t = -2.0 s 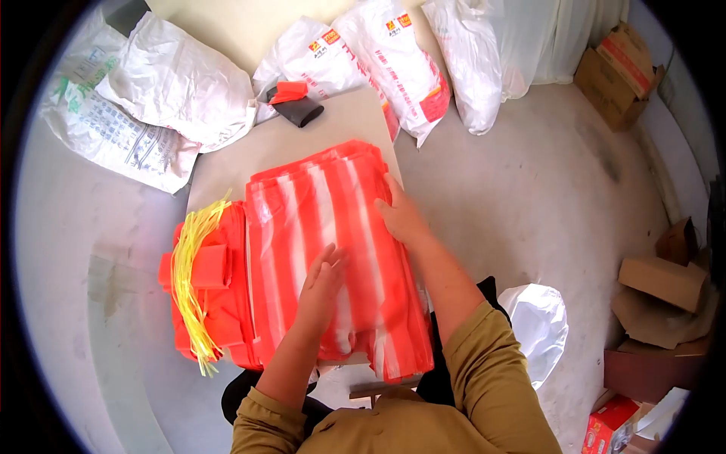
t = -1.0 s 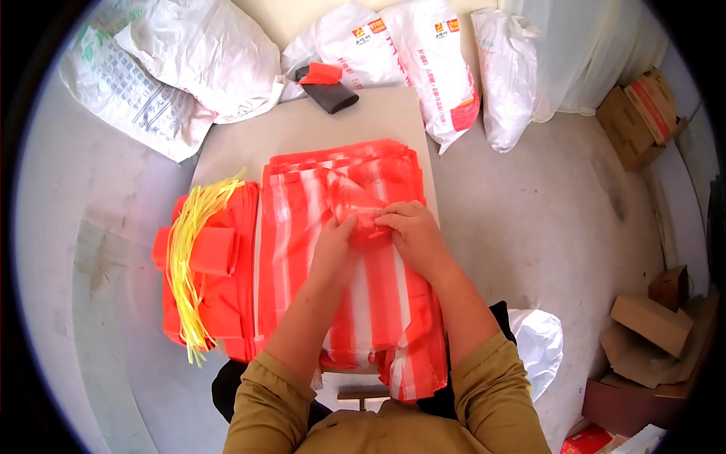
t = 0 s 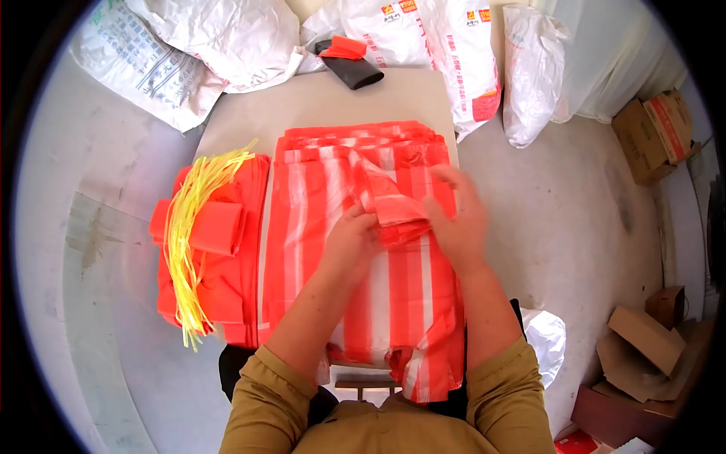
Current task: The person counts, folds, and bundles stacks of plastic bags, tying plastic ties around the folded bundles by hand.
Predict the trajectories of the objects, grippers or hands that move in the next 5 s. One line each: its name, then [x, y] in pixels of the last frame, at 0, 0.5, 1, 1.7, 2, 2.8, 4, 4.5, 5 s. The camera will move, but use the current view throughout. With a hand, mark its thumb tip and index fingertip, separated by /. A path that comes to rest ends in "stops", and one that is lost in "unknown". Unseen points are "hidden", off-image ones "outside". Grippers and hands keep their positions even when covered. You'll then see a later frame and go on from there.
red and white striped plastic bags: [363, 250] [368, 248] [353, 248] stops
left hand: [375, 214]/[381, 198] [371, 224]/[378, 208] [345, 262]/[355, 244] [355, 264]/[360, 248] [347, 258]/[355, 245] [353, 264]/[357, 251] [357, 267]/[359, 249] [360, 270]/[359, 249] [363, 272]/[355, 264]
right hand: [426, 200]/[441, 162] [438, 188]/[457, 158] [382, 266]/[374, 226] [398, 226]/[398, 236] [388, 235]/[383, 226] [385, 249]/[376, 244] [384, 244]/[377, 234] [380, 256]/[376, 238] [379, 256]/[373, 236]

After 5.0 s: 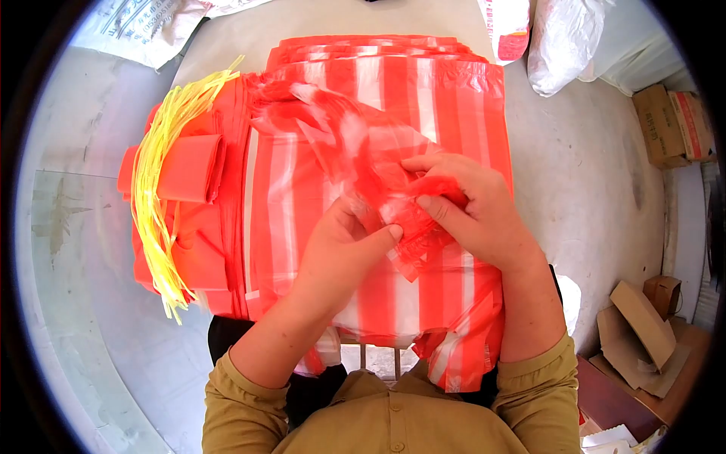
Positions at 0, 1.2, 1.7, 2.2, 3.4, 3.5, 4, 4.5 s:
red and white striped plastic bags: [365, 191] [368, 190] [369, 184] [381, 182] stops
left hand: [396, 225]/[384, 214] [385, 218]/[382, 198] [394, 233]/[392, 184] [421, 298]/[431, 210] [320, 241]/[314, 175] [319, 243]/[311, 177] [314, 251]/[305, 186] [316, 278]/[309, 212]
right hand: [423, 204]/[415, 172] [437, 164]/[426, 158] [425, 227]/[413, 161] [517, 120]/[521, 95] [455, 150]/[448, 118] [456, 151]/[450, 118] [346, 174]/[320, 125] [318, 115]/[306, 73]

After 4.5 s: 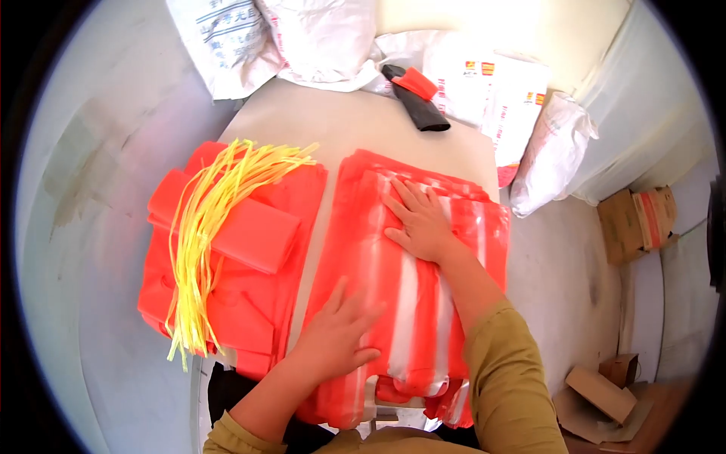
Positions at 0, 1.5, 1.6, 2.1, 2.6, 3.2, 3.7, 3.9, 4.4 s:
left hand: [376, 354]/[381, 306] [372, 349]/[380, 303] [373, 350]/[381, 304] [372, 351]/[380, 305] [361, 357]/[361, 314] [353, 409]/[331, 379] [350, 418]/[323, 386] [347, 426]/[322, 392] [344, 422]/[326, 394]
right hand: [387, 232]/[384, 193] [368, 208]/[371, 181] [369, 209]/[372, 181] [465, 211]/[471, 191] [490, 377]/[501, 349] [466, 411]/[471, 402] [466, 431]/[471, 418] [463, 419]/[465, 406] [486, 414]/[484, 405]

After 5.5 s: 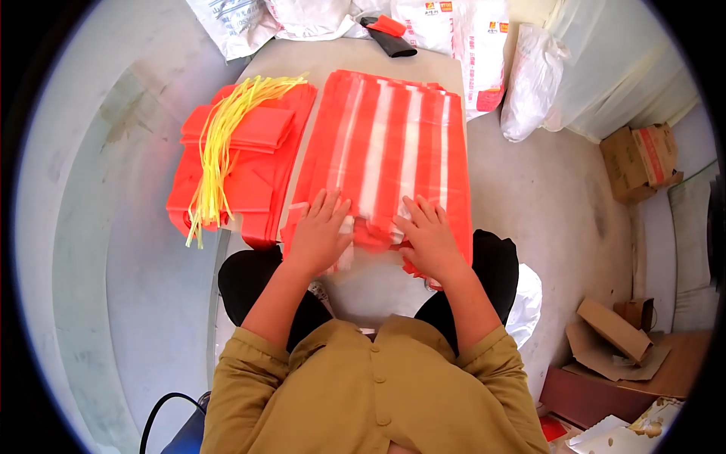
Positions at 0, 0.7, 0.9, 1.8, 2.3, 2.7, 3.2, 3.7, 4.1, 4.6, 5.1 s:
left hand: [349, 234]/[347, 201] [374, 228]/[376, 200] [374, 219]/[381, 209] [296, 187]/[309, 180] [322, 233]/[313, 205] [312, 250]/[316, 237] [367, 213]/[369, 196] [380, 212]/[385, 196] [380, 224]/[391, 217] [376, 233]/[389, 216] [378, 215]/[376, 208]
right hand: [406, 245]/[397, 217] [407, 222]/[400, 209] [405, 223]/[400, 208] [416, 202]/[405, 208] [405, 218]/[402, 217] [401, 252]/[393, 245] [401, 262]/[393, 256] [398, 263]/[391, 255] [400, 254]/[395, 246] [406, 224]/[402, 218] [466, 225]/[470, 207]

